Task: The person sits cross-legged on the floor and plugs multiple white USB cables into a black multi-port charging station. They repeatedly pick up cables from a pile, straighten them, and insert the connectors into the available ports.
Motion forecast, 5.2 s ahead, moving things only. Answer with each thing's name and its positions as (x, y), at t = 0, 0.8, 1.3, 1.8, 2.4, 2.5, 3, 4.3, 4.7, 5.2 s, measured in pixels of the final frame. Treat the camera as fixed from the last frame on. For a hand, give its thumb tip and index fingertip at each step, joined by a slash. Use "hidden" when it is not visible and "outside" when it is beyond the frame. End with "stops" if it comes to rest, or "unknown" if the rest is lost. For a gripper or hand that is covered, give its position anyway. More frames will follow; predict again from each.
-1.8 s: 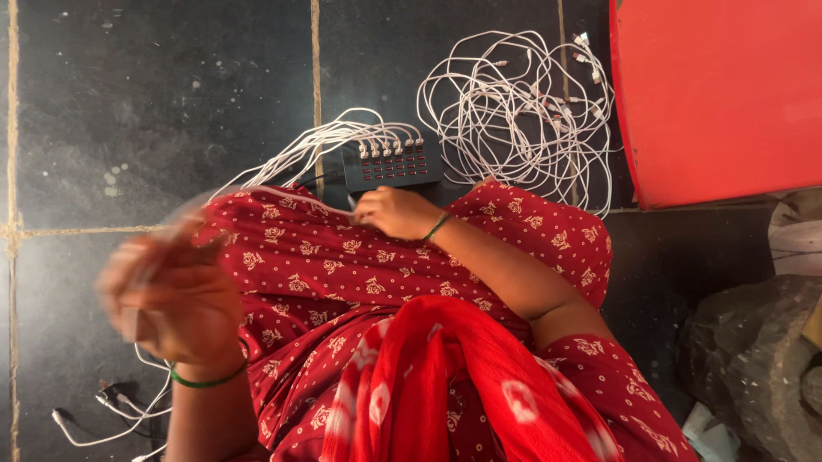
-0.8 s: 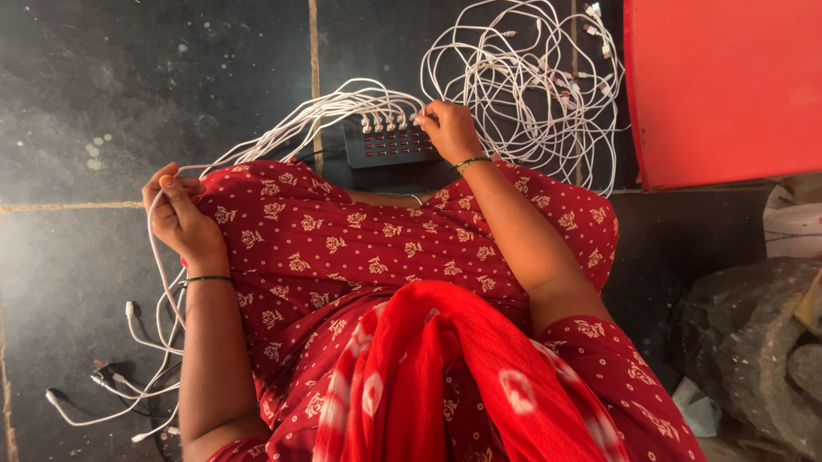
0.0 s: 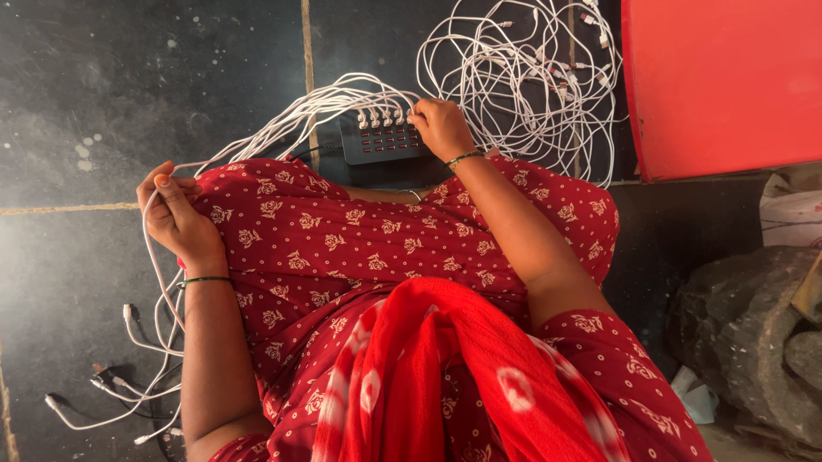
white USB cable: (193, 164) (205, 163) (224, 155) hidden hidden hidden hidden hidden hidden hidden
white USB cable: hidden hidden (515, 85) (559, 18) (603, 82) (553, 132) (279, 158) (197, 139) stops
left hand: (158, 178)/(173, 168) (193, 409)/(188, 402) (136, 253)/(139, 229) (278, 174)/(286, 127) (283, 177)/(291, 131) (290, 174)/(295, 130) (243, 175)/(272, 175) (165, 152)/(171, 138) stops
right hand: (410, 116)/(416, 115) (500, 103)/(507, 88) (492, 121)/(502, 94) (590, 30)/(591, 25) (713, 75)/(728, 53) (622, 109)/(620, 89) (446, 101)/(448, 101) (425, 116)/(421, 111) (424, 120)/(418, 116) (419, 108)/(431, 111)

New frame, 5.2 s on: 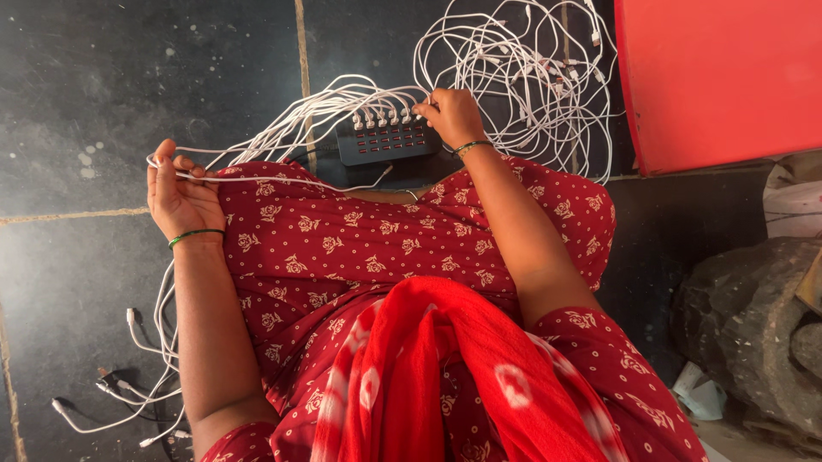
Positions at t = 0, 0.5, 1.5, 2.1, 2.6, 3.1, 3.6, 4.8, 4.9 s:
white USB cable: (193, 150) (193, 149) (161, 103) (206, 182) (201, 171) hidden hidden hidden hidden
white USB cable: hidden hidden hidden hidden hidden (528, 39) (568, 14) (374, 154) (357, 162)
left hand: (160, 158)/(167, 145) (161, 158)/(168, 145) (138, 150)/(140, 115) (34, 286)/(37, 285) (132, 261)/(130, 256) (184, 200)/(173, 192) (316, 200)/(311, 177) (315, 214)/(321, 217) (297, 221)/(306, 225)
right hand: (413, 108)/(426, 111) (411, 110)/(430, 114) (410, 114)/(426, 118) (409, 106)/(423, 103) (422, 103)/(423, 99) (542, 60)/(539, 54) (706, 7)/outside (487, 115)/(485, 101) (489, 115)/(489, 98)

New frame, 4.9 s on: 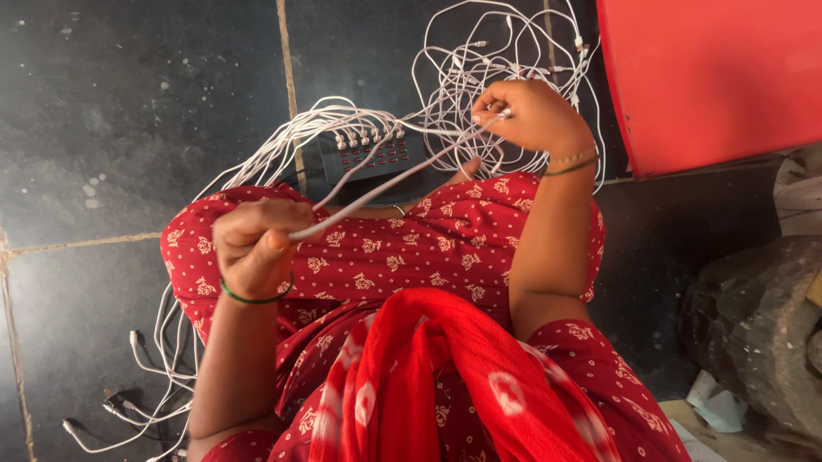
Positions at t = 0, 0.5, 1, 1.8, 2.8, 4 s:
white USB cable: (344, 181) (283, 237) (270, 231) (251, 223) (260, 250) (207, 179)
tangled pile of white USB cables: (506, 80) (517, 101) (536, 98) (522, 97) stops
left hand: (283, 240)/(294, 243) outside/(82, 417) unknown
right hand: (473, 130)/(472, 114) (445, 150)/(430, 118) (480, 138)/(477, 87) (452, 165)/(454, 157) (438, 77)/(442, 79) (351, 146)/(353, 142)

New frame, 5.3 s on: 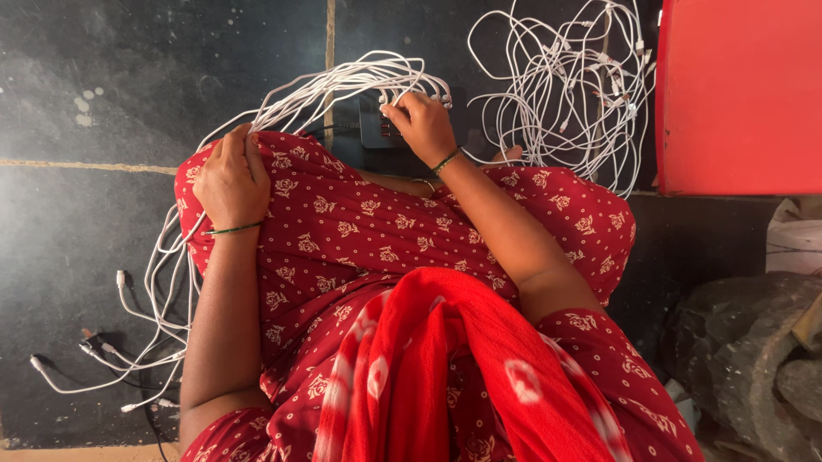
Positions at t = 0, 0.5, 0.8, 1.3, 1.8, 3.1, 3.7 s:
white USB cable: (235, 121) (235, 120) (234, 120) (170, 105) (214, 133) hidden hidden
white USB cable: hidden hidden hidden hidden hidden (586, 79) (368, 118)
left hand: (249, 135)/(248, 128) (250, 134)/(248, 127) (251, 133)/(249, 126) (95, 152)/(93, 149) (213, 303)/(190, 308) (346, 160)/(348, 155) (339, 154)/(357, 132)
right hand: (384, 108)/(401, 112) (384, 110)/(399, 113) (384, 112)/(398, 115) (382, 116)/(394, 117) (401, 124)/(403, 113) (618, 21)/(617, 18) (392, 173)/(381, 160)

